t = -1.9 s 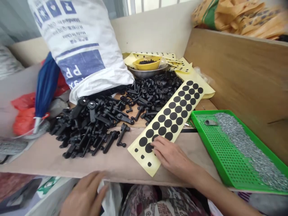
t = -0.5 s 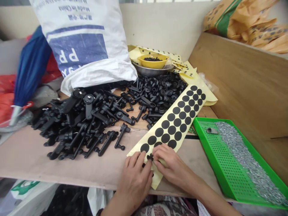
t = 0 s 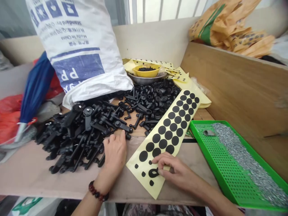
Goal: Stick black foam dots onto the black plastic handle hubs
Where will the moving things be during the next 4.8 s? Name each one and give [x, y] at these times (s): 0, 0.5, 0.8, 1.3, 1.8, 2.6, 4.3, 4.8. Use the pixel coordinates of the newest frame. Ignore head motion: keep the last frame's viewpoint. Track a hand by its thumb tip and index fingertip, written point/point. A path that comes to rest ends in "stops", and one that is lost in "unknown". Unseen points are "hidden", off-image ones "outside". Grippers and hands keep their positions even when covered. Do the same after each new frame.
black plastic crank handle: [125, 136] [146, 157] [148, 166] [151, 162] [151, 162] [152, 162] [150, 163] [140, 177]
black foam dot: [154, 173] [164, 158] [164, 157] [158, 159] [157, 160] [158, 160] [155, 162] [143, 174]
left hand: [122, 142]/[124, 133] [143, 164]/[150, 156] [146, 168]/[151, 157] [149, 167]/[154, 157] [148, 167]/[156, 156] [149, 167]/[155, 155] [156, 164]/[153, 158] [147, 174]/[145, 173]
right hand: [162, 171]/[165, 175] [169, 157]/[174, 161] [169, 157]/[174, 161] [165, 157]/[170, 163] [162, 158]/[167, 164] [163, 158]/[168, 163] [168, 164]/[163, 166] [144, 181]/[130, 170]

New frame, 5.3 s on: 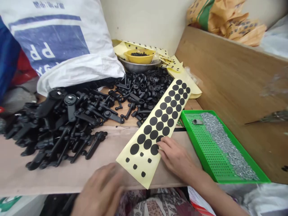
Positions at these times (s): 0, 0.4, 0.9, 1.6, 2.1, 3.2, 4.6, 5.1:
black plastic crank handle: [95, 145] [95, 145] [95, 145] [100, 139] [134, 149] [142, 151] [144, 156] [141, 157]
black foam dot: [154, 149] [154, 149] [154, 151] [153, 162] [149, 150] [148, 149] [146, 155] [143, 156]
left hand: [115, 187]/[120, 173] [151, 161]/[154, 151] [153, 162]/[154, 152] [100, 144]/[98, 134] [134, 151]/[134, 140] [142, 155]/[145, 144] [148, 153]/[150, 151] [145, 155]/[143, 151]
right hand: [162, 148]/[158, 150] [161, 149]/[155, 151] [160, 147]/[157, 153] [160, 159]/[163, 165] [156, 147]/[159, 152] [153, 146]/[158, 151] [153, 154]/[154, 158] [154, 149]/[147, 144]

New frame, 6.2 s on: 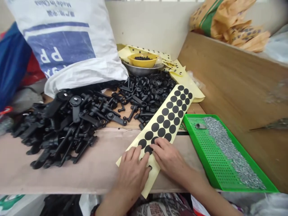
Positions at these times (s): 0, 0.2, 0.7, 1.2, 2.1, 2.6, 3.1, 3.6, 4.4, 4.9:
black plastic crank handle: [132, 113] [132, 113] [132, 113] [132, 113] [124, 106] [153, 159] [154, 160] [151, 154] [149, 157] [149, 157]
black foam dot: [149, 149] [149, 149] [149, 149] [148, 152] [151, 157] [158, 147] [162, 145] [160, 150] [157, 152] [157, 152]
left hand: [145, 164]/[148, 155] [146, 167]/[150, 155] [148, 165]/[151, 153] [147, 165]/[151, 156] [121, 110]/[124, 105] [152, 157]/[153, 153] [148, 166]/[160, 158] [152, 161]/[156, 149] [151, 158]/[158, 148] [153, 152]/[156, 149]
right hand: [157, 150]/[151, 151] [157, 152]/[151, 154] [158, 149]/[151, 148] [154, 152]/[154, 160] [160, 156]/[163, 160] [166, 144]/[169, 149] [170, 145]/[172, 151] [168, 149]/[172, 155] [164, 149]/[169, 155] [163, 149]/[168, 155]

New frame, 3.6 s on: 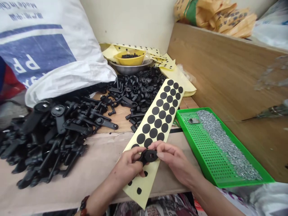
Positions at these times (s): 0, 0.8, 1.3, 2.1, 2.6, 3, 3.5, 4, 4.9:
black plastic crank handle: [144, 158] [142, 162] [141, 162] [142, 162] [142, 158] [140, 160] [140, 163] [134, 183] hidden
black foam dot: [151, 155] [149, 156] [149, 156] [149, 157] [148, 157] [144, 158] [143, 161] hidden hidden
left hand: [144, 167]/[149, 153] [142, 165]/[150, 152] [144, 157]/[149, 153] [147, 154]/[150, 153] [147, 159]/[147, 152] [144, 159]/[143, 156] [144, 160]/[143, 160] [141, 165]/[139, 165] outside
right hand: [158, 154]/[163, 160] [155, 154]/[161, 159] [154, 153]/[160, 159] [154, 154]/[160, 160] [153, 155]/[159, 159] [151, 157]/[154, 160] [150, 162]/[152, 166] [141, 163]/[135, 161] [135, 177]/[132, 170]

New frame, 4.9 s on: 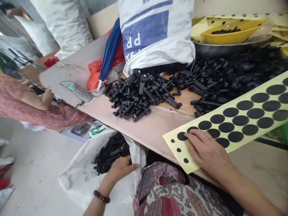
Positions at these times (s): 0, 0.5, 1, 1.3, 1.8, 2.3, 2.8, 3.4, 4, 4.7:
yellow sheet of black foam dots: [226, 124] [226, 124] [226, 123] [225, 123] [225, 123] [224, 123] [224, 122] [227, 118] stops
black plastic crank handle: [142, 115] [142, 115] [142, 115] [142, 115] [142, 115] [142, 115] [142, 115] [160, 114] [181, 126] [182, 126]
black foam dot: [182, 136] [182, 136] [182, 136] [182, 136] [179, 138] [179, 138] [180, 141] [183, 137] [186, 133] [184, 134]
left hand: [136, 163]/[130, 163] [141, 147]/[139, 153] [178, 140]/[183, 136] [179, 139]/[183, 134] [178, 139]/[183, 133] [179, 139]/[183, 133] [166, 134]/[174, 130] [158, 115]/[160, 114] [181, 129]/[187, 121] [179, 129]/[190, 120]
right hand: [188, 141]/[183, 137] [188, 137]/[181, 133] [192, 136]/[185, 138] [192, 132]/[185, 134] [193, 132]/[183, 132] [191, 130]/[186, 133] [188, 136]/[187, 140] [199, 127]/[203, 133] [206, 120]/[209, 129] [202, 123]/[205, 129]

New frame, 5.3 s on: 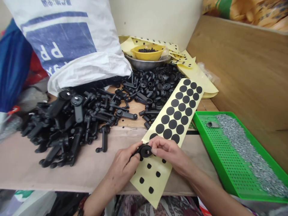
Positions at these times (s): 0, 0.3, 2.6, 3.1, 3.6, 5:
yellow sheet of black foam dots: [168, 133] [168, 133] [168, 133] [168, 133] [168, 133] [178, 138]
black plastic crank handle: [141, 152] [141, 152] hidden [96, 195] hidden hidden
black foam dot: [146, 151] [146, 151] hidden [103, 178] hidden hidden
black foam dot: [153, 137] [153, 137] [153, 137] [153, 137] [153, 137] [146, 153]
left hand: [138, 153]/[144, 142] [139, 151]/[145, 144] [121, 203]/[126, 182] [101, 181]/[107, 167] [103, 196]/[107, 179] [146, 167]/[149, 157]

